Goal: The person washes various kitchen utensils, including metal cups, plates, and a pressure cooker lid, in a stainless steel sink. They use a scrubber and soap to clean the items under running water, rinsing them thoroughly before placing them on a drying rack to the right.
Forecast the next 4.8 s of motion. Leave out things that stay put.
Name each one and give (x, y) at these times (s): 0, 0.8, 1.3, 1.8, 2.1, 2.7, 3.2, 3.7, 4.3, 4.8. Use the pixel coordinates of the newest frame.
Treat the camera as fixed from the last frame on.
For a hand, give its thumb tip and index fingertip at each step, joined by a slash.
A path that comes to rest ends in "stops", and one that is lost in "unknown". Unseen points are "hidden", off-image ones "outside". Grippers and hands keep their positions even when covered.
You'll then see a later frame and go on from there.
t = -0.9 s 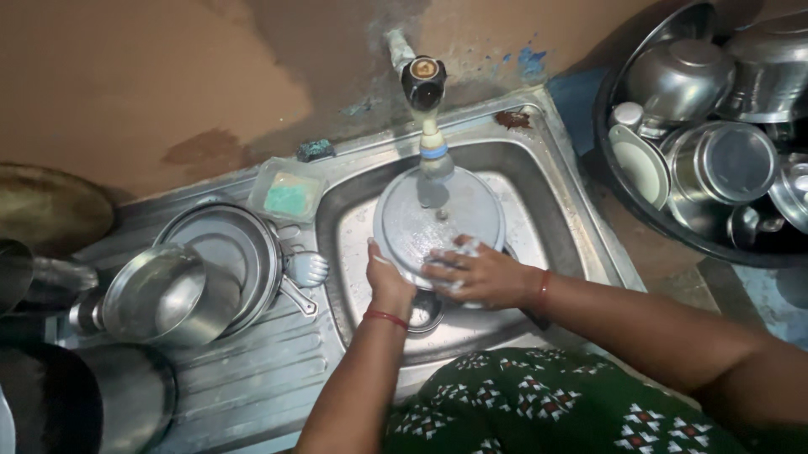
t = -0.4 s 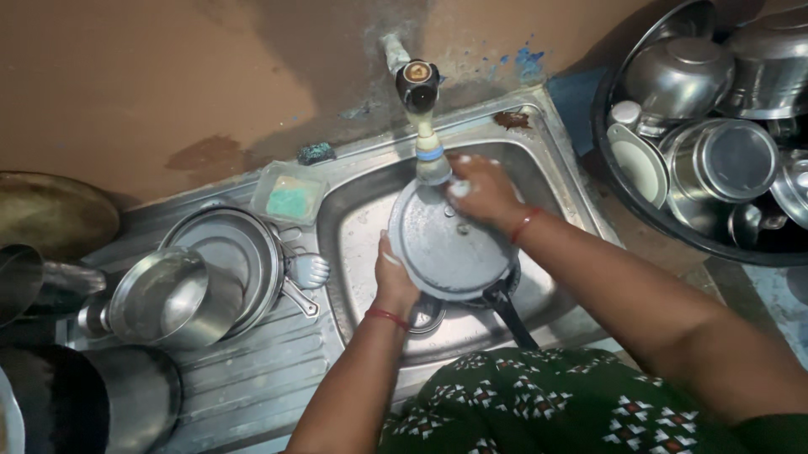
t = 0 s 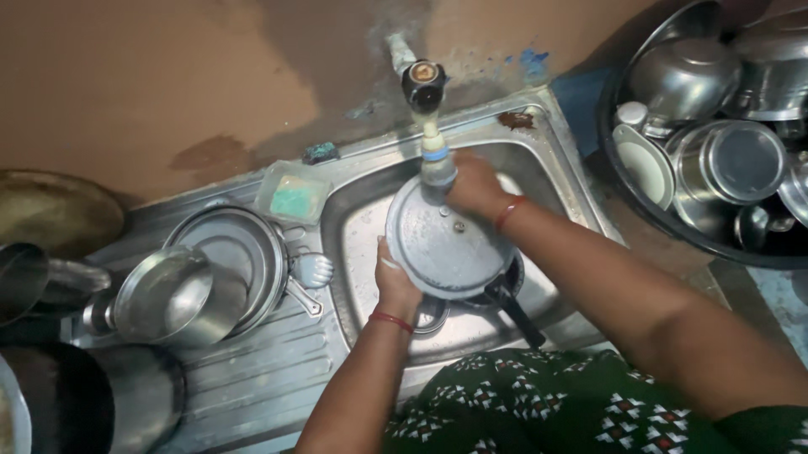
aluminium pressure cooker lid with black handle: (451, 236) (456, 228) (427, 216) (454, 236) (448, 237) (423, 217) (434, 230) (409, 216) (391, 212) (379, 215)
soapy dark scrubber: (442, 194) (408, 209) (468, 222) (427, 209) (431, 200) (406, 267) (456, 215) (445, 226) (471, 233) (494, 262)
left hand: (380, 239)/(405, 223) (388, 226)/(411, 209) (364, 237)/(389, 216) (388, 239)/(414, 225) (382, 241)/(409, 223) (360, 238)/(384, 222) (368, 235)/(396, 219) (351, 237)/(376, 215) (325, 244)/(351, 219) (317, 253)/(341, 228)
right hand: (429, 189)/(437, 180) (402, 215)/(406, 198) (456, 229)/(453, 203) (421, 238)/(407, 211) (408, 225)/(410, 213) (403, 268)/(397, 235) (450, 223)/(443, 201) (437, 224)/(437, 197) (452, 244)/(456, 230) (484, 288)/(471, 249)

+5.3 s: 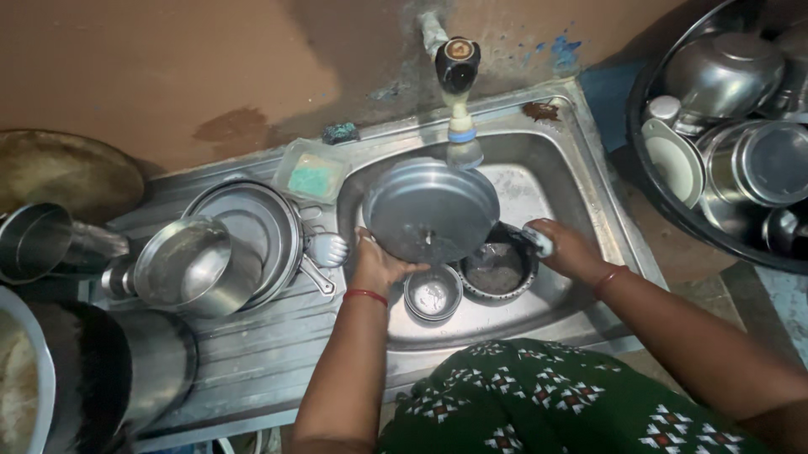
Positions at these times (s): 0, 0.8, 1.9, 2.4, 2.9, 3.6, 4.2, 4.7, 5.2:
aluminium pressure cooker lid with black handle: (431, 212) (455, 240) (438, 216) (451, 233) (438, 212) (474, 206) (439, 202) (404, 225) (374, 230)
soapy dark scrubber: (537, 241) (483, 224) (452, 241) (432, 257) (422, 240) (447, 200) (435, 227) (429, 182) (327, 158)
left hand: (357, 224)/(398, 220) (402, 219)/(412, 211) (387, 215)/(392, 201) (396, 225)/(403, 214) (380, 211)/(385, 199) (411, 197)/(423, 187) (382, 208)/(391, 197) (348, 237)/(360, 224) (320, 242)/(332, 227)
right hand: (533, 255)/(526, 228) (477, 237)/(481, 203) (457, 235)/(458, 226) (449, 279)/(430, 275) (430, 252)/(420, 233) (452, 202)/(447, 193) (447, 234)/(444, 212) (432, 160)/(423, 167) (321, 147)/(326, 140)

